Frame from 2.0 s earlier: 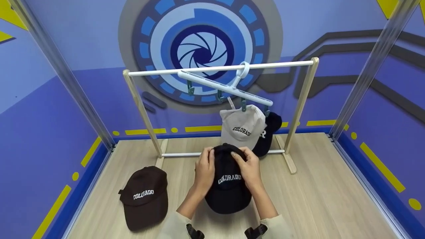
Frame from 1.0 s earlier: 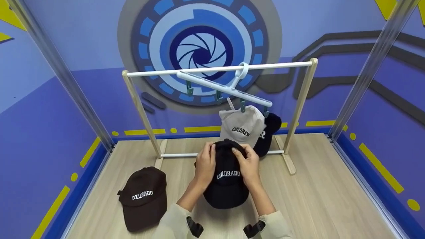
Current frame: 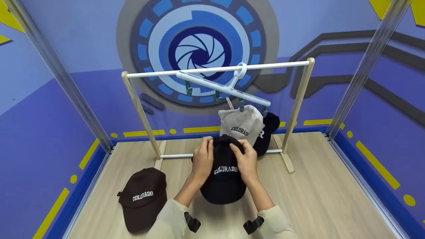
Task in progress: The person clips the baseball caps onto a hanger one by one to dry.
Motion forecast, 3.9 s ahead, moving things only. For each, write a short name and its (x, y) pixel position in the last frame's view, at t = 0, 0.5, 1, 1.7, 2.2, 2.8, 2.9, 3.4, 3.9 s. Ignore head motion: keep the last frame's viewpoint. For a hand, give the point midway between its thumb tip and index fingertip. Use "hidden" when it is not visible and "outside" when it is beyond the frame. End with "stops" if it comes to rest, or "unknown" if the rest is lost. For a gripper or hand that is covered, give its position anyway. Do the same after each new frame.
black Colorado baseball cap: (224, 169) (224, 168) (225, 166) (223, 162) (221, 156) (219, 149) (219, 148) (219, 144) (221, 142)
left hand: (216, 142) (216, 141) (216, 140) (214, 135) (215, 129) (216, 120) (217, 119) (220, 114) (219, 103)
right hand: (234, 146) (235, 144) (235, 144) (233, 138) (233, 134) (234, 127) (235, 126) (236, 124) (241, 123)

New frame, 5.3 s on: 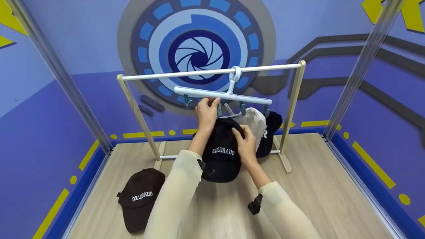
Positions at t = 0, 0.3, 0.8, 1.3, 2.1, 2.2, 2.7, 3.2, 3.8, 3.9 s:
black Colorado baseball cap: (222, 150) (222, 149) (223, 143) (223, 144) (221, 143) (220, 142) (221, 139) (217, 134) stops
left hand: (221, 102) (223, 102) (224, 103) (226, 105) (227, 109) (226, 110) (221, 131) (224, 156) (220, 179) (220, 180)
right hand: (236, 131) (237, 128) (237, 122) (238, 122) (244, 132) (245, 135) (243, 162) (245, 169) (242, 178) (242, 179)

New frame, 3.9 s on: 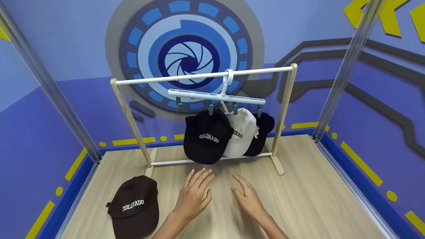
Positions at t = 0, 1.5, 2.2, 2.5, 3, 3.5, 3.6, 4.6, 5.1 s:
left hand: (213, 185) (205, 203) (192, 204) (186, 208) (182, 218) (178, 214) (175, 213) (136, 192) (125, 192)
right hand: (235, 182) (222, 192) (207, 198) (200, 200) (191, 204) (181, 204) (179, 204) (175, 201) (167, 200)

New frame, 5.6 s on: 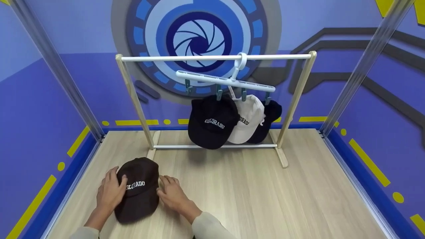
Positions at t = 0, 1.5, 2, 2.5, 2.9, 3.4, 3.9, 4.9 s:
brown Colorado baseball cap: (137, 189) (144, 196) (147, 197) (147, 198) (151, 200) (156, 199) (158, 196) (168, 190)
left hand: (125, 172) (135, 171) (142, 172) (143, 173) (145, 174) (151, 172) (151, 169) (161, 163)
right hand: (162, 184) (165, 173) (163, 172) (162, 173) (163, 174) (167, 173) (168, 170) (178, 165)

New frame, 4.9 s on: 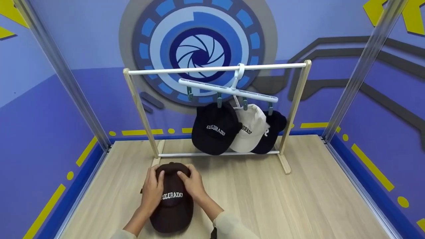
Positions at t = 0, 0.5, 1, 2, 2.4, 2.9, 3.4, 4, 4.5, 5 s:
brown Colorado baseball cap: (172, 197) (176, 194) (179, 193) (184, 189) (186, 184) (189, 181) (189, 178) (191, 172) (193, 164) (193, 158)
left hand: (165, 171) (170, 168) (174, 166) (180, 162) (183, 159) (188, 155) (190, 153) (192, 145) (196, 137) (198, 131)
right hand: (182, 172) (186, 168) (189, 165) (193, 162) (196, 157) (201, 155) (201, 155) (203, 148) (206, 141) (208, 134)

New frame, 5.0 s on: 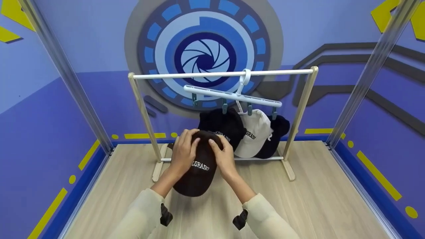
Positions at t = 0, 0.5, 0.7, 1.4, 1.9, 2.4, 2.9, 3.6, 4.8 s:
brown Colorado baseball cap: (197, 164) (197, 158) (198, 158) (198, 155) (197, 154) (198, 153) (197, 152) (196, 147) (201, 152)
left hand: (202, 136) (202, 131) (203, 131) (204, 126) (205, 126) (202, 123) (202, 123) (201, 115) (202, 105)
right hand: (213, 140) (213, 134) (214, 134) (214, 131) (210, 128) (211, 127) (210, 126) (211, 121) (214, 126)

